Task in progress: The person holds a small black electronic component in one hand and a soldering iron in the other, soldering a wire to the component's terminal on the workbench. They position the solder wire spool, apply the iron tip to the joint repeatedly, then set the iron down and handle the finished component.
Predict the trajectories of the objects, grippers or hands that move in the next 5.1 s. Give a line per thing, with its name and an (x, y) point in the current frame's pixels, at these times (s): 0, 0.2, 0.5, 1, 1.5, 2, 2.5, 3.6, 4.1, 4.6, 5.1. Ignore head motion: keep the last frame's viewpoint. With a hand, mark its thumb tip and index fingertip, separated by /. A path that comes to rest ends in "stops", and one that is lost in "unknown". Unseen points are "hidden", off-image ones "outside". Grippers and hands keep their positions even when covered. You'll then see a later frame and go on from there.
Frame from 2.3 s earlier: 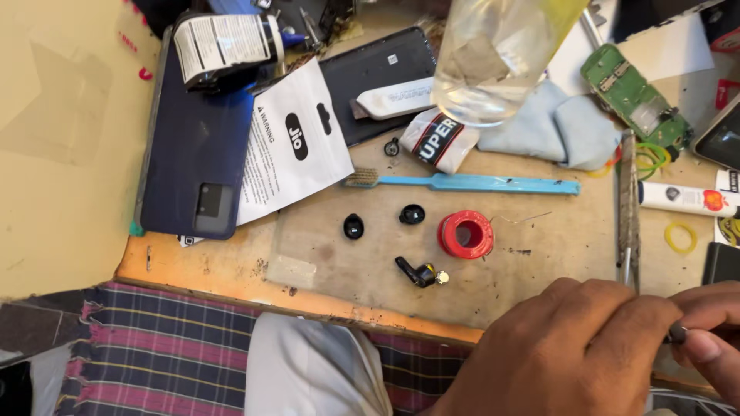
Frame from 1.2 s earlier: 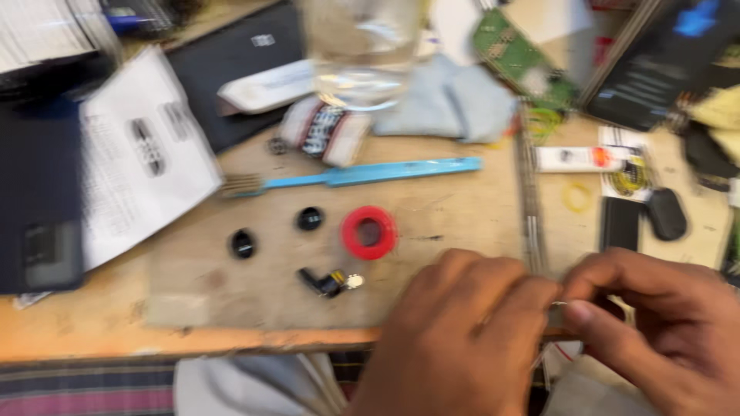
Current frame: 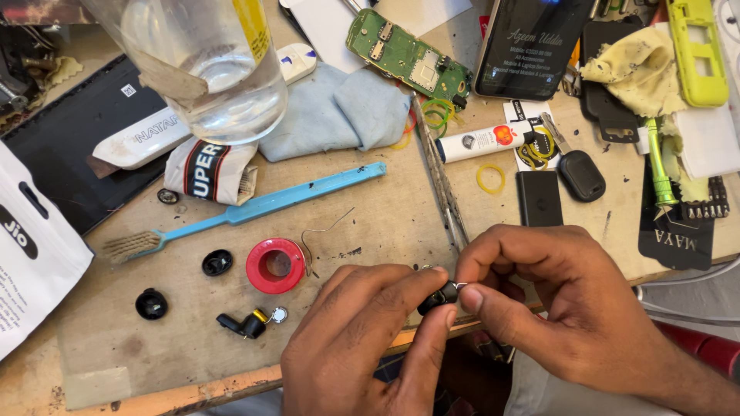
black earbud body with thin wires: (439, 298) (436, 300) (429, 298) (407, 289) (416, 279) (429, 281) (447, 284) (447, 286) (440, 287) (467, 283) (434, 294)
tiny round silver speaker driver: (425, 268) (425, 268) (425, 268) (425, 268) (440, 271) stops
left hand: (446, 317)/(432, 275) (446, 317)/(431, 279) (439, 308)/(423, 274) (412, 305)/(402, 271) (411, 298)/(415, 260) (421, 292)/(427, 260) (439, 294)/(445, 269) (448, 296)/(442, 265) (441, 298)/(435, 267) (430, 322)/(432, 289) (429, 315)/(418, 277)
right hand: (472, 302)/(465, 295) (468, 304)/(464, 300) (464, 307)/(462, 302) (428, 310)/(439, 278) (446, 295)/(440, 264) (455, 290)/(448, 266) (479, 303)/(457, 264) (477, 298)/(478, 285) (467, 295)/(460, 278) (497, 279)/(500, 282) (484, 297)/(483, 286)

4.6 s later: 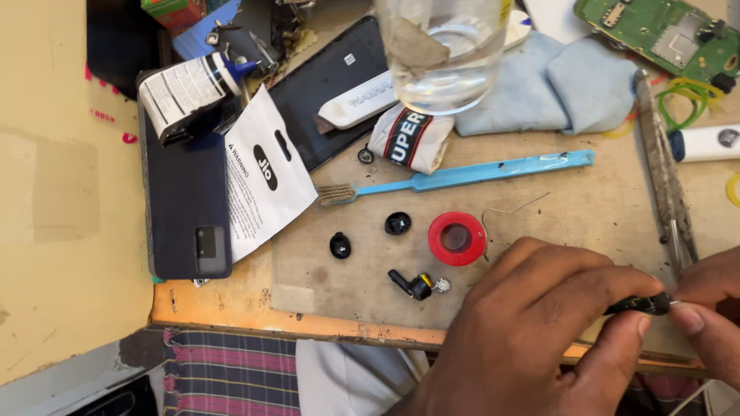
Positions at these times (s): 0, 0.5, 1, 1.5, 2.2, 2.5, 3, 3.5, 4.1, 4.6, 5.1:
black earbud body with thin wires: (642, 305) (616, 309) (614, 311) (631, 309) (645, 316) (647, 314) (618, 291) (621, 295) (623, 305) stops
tiny round silver speaker driver: (622, 289) (622, 289) (622, 289) (622, 289) (622, 289) (622, 289) (622, 289) (622, 291) (629, 287) (639, 287) (639, 287)
tape-wrapped metal tweezers: (666, 173) (666, 173) (666, 173) (666, 173) (666, 173) (666, 173) (666, 173) (666, 173) (690, 174) (705, 174) (705, 174)
left hand: (620, 340)/(633, 305) (618, 332)/(617, 287) (617, 329)/(621, 291) (623, 318)/(639, 288) (648, 332)/(660, 300) (649, 328)/(656, 298) (598, 308)/(612, 276) (595, 313)/(627, 283) (613, 313)/(639, 289) (619, 315)/(642, 285) (605, 318)/(623, 285)
right hand: (671, 310)/(675, 315) (682, 331)/(683, 317) (664, 329)/(672, 311) (688, 330)/(668, 305) (675, 342)/(667, 321) (674, 336)/(667, 315) (664, 319)/(660, 291) (650, 327)/(632, 277) (642, 337)/(641, 307) (653, 329)/(662, 317) (666, 325)/(693, 302)

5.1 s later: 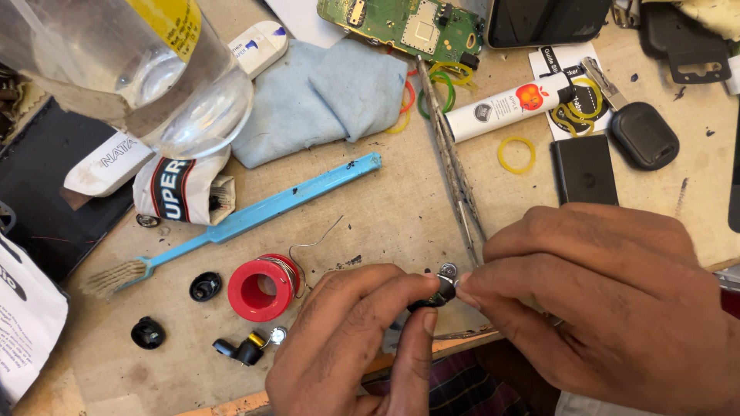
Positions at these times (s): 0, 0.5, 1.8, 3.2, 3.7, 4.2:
black earbud body with thin wires: (435, 294) (429, 292) (422, 288) hidden hidden (418, 290)
left hand: (429, 311)/(427, 279) (424, 311)/(416, 277) (415, 309)/(414, 268) unknown
right hand: (475, 301)/(482, 277) (475, 303)/(467, 271) (495, 272)/(486, 241) unknown

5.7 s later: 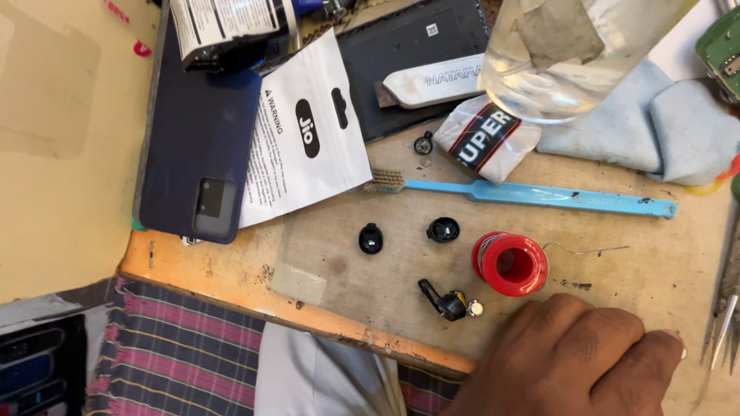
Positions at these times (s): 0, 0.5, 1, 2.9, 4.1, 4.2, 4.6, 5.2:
black earbud body with thin wires: hidden hidden (664, 368) outside outside outside outside outside
left hand: (641, 398)/(656, 358) (638, 404)/(653, 360) (640, 387)/(662, 356) outside outside/(712, 404) outside/(701, 398) outside/(692, 384) outside/(723, 410)

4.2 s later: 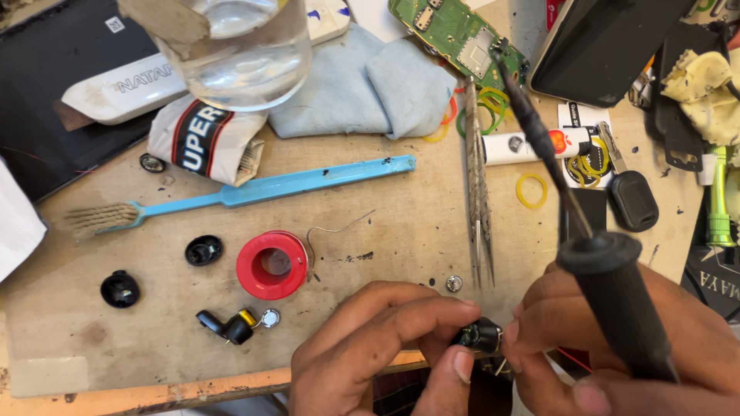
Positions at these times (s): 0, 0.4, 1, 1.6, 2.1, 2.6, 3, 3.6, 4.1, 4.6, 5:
black earbud body with thin wires: (479, 336) (467, 323) (481, 329) (489, 327) (450, 300) (430, 303) (423, 299) (421, 296) stops
black-handled soldering iron: (606, 277) (620, 214) (570, 226) (557, 214) (601, 201) (592, 271) (587, 329) (576, 338) (574, 337) (588, 335) (612, 275)
left hand: (465, 351)/(464, 306) (457, 340)/(452, 298) (467, 344)/(465, 312) (470, 343)/(475, 321) (426, 318)/(436, 285) (422, 320)/(440, 296) (415, 324)/(437, 295) (416, 324)/(438, 295) (418, 323)/(437, 296) (430, 329)/(439, 296) (437, 314)/(438, 291)
right hand: (518, 357)/(495, 331) (524, 322)/(594, 296) (530, 327)/(596, 295) (524, 318)/(592, 268) (641, 285)/(629, 242) (636, 312)/(630, 287) (595, 364)/(615, 344) (599, 340)/(616, 375) (606, 316)/(610, 367) (573, 340)/(601, 340) (584, 322)/(605, 333)

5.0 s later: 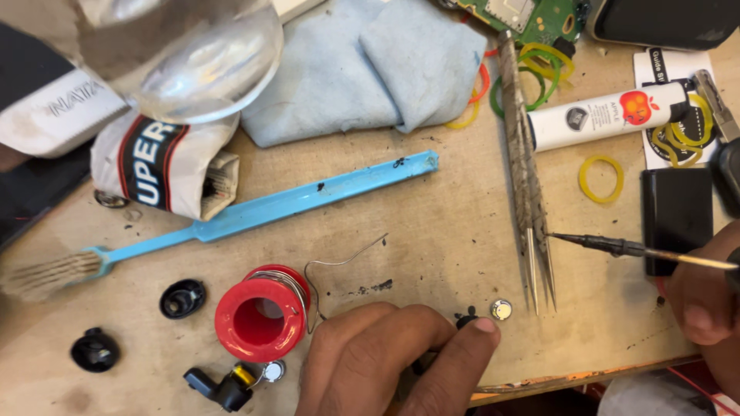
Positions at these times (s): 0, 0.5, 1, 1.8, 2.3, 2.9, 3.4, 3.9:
black-handled soldering iron: (711, 263) outside (728, 400) (705, 398) (700, 394) (694, 388) (695, 392) (694, 394)
left hand: (491, 348)/(493, 326) (493, 365)/(488, 332) (487, 372)/(491, 345) (484, 368)/(490, 348) (484, 367)/(491, 347) (484, 374)/(491, 345) stops
right hand: (674, 323)/(702, 335) (726, 309)/outside (704, 334)/(737, 345) (684, 347)/(716, 357) (686, 350)/(718, 360) (688, 354)/(722, 364) stops

